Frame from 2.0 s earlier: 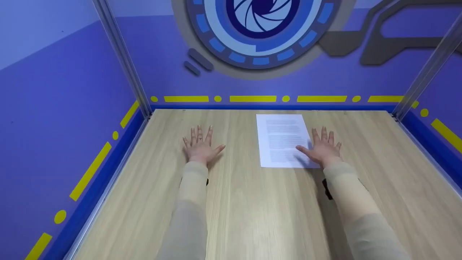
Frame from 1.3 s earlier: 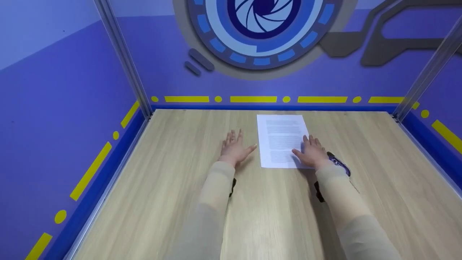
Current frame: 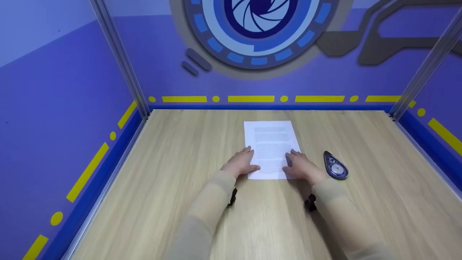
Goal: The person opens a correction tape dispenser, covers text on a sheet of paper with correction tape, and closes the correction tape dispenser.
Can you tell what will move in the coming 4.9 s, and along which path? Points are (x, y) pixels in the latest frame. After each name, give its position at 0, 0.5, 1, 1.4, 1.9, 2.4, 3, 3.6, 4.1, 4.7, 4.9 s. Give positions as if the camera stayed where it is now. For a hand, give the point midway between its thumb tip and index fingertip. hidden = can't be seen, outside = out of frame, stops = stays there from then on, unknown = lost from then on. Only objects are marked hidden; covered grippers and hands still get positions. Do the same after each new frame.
printed white sheet of paper: (272, 149) (270, 158) (269, 164) (269, 168) stops
blue correction tape dispenser: (336, 167) (336, 167) (336, 167) (336, 167) (336, 167) (336, 167) (332, 160) (332, 161) (327, 159) (310, 154) (303, 153)
small dark dispenser cap: (327, 154) (327, 154) (327, 154) (327, 154) (327, 154) (327, 154) (327, 154) (326, 153) (320, 151) (302, 146) (293, 145)
left hand: (259, 160) (254, 171) (251, 179) (251, 183) stops
right hand: (287, 163) (286, 174) (286, 184) (286, 189) (288, 193) (300, 159) (333, 160) (335, 168) (328, 166) (312, 158) (305, 157)

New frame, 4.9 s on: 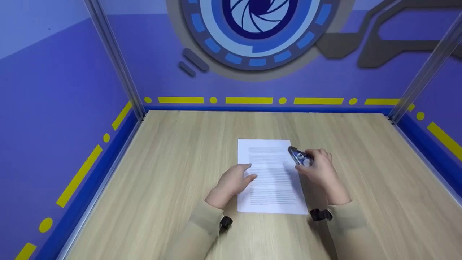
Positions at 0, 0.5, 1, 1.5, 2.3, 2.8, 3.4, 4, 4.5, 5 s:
blue correction tape dispenser: (302, 158) (283, 164) (273, 172) (273, 172) (274, 173) (274, 173) (274, 173) (280, 169) stops
small dark dispenser cap: (292, 149) (271, 156) (260, 169) (259, 170) (258, 168) (258, 167) (258, 166) (248, 161) (229, 156) (218, 160)
left hand: (255, 173) (258, 165) (263, 168) (262, 169) (264, 171) (263, 170) (263, 169) (252, 162) (233, 158) (222, 161)
right hand: (304, 161) (285, 166) (273, 174) (270, 175) (269, 174) (270, 173) (270, 173) (278, 168) stops

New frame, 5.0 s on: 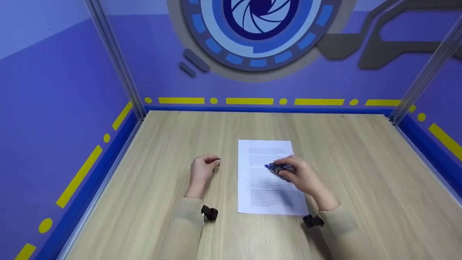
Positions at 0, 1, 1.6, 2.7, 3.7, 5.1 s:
blue correction tape dispenser: (281, 170) (280, 171) (279, 172) (276, 174) (269, 172) (257, 168)
small dark dispenser cap: (218, 160) (212, 168) stops
left hand: (222, 162) (215, 167) (213, 163) (250, 182) (249, 187) (250, 187)
right hand: (279, 170) (278, 171) (278, 172) (276, 174) (269, 174) (258, 170)

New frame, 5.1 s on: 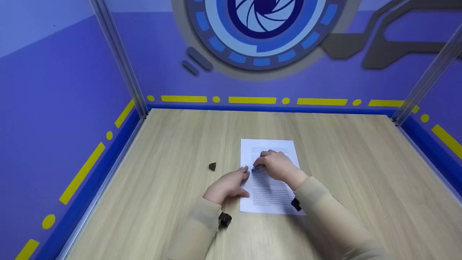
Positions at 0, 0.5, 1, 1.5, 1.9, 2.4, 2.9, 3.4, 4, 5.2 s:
blue correction tape dispenser: (260, 168) (259, 168) (259, 168) (260, 168) (262, 167) (264, 167) (267, 167) (268, 167) (271, 168) (276, 168)
right hand: (260, 169) (260, 169) (260, 168) (262, 169) (263, 169) (265, 169) (268, 169) (269, 169) (272, 168) (277, 169)

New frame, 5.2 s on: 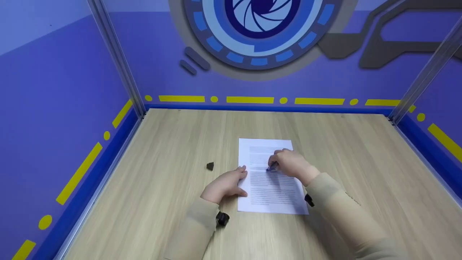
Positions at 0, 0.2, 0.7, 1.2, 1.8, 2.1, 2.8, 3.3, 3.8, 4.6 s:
blue correction tape dispenser: (274, 167) (274, 167) (277, 167) (279, 167) (281, 167) (283, 167) (286, 168) (289, 168) (290, 168) (294, 168)
right hand: (275, 168) (276, 168) (278, 168) (280, 168) (283, 169) (285, 169) (287, 169) (291, 169) (293, 169) (296, 169)

